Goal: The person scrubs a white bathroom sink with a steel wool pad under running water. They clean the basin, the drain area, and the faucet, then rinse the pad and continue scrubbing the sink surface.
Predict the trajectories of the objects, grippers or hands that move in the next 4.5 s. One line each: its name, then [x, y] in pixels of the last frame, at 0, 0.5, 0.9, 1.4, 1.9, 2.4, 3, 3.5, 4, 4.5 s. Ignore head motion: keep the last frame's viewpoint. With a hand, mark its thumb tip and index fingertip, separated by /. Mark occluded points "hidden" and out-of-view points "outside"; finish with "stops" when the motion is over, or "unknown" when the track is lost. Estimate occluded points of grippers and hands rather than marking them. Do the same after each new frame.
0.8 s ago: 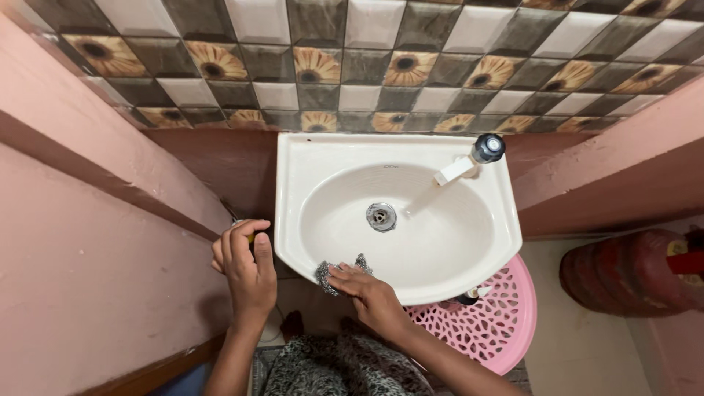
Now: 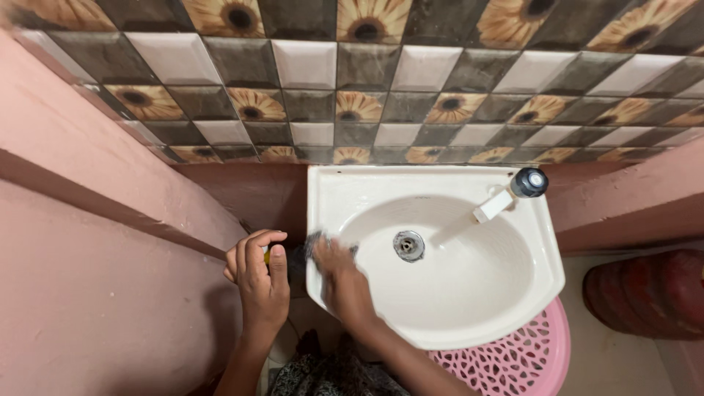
steel wool pad: [324, 246] [410, 190] [459, 188] [340, 210] [482, 229] [497, 199] [492, 198] [482, 233] [474, 224] [470, 219]
left hand: [281, 247]/[282, 235] [286, 236]/[289, 228] [304, 223]/[307, 216] [309, 216]/[312, 207] [528, 172]/[527, 166] [517, 189]/[526, 188] [516, 192]/[526, 189] [507, 194]/[527, 183] stops
right hand: [335, 267]/[316, 242] [419, 207]/[409, 186] [427, 188]/[467, 187] [335, 227]/[333, 200] [479, 265]/[477, 235] [497, 234]/[496, 207] [500, 228]/[494, 204] [490, 239]/[510, 221] [482, 223]/[489, 211] [492, 210]/[486, 204]

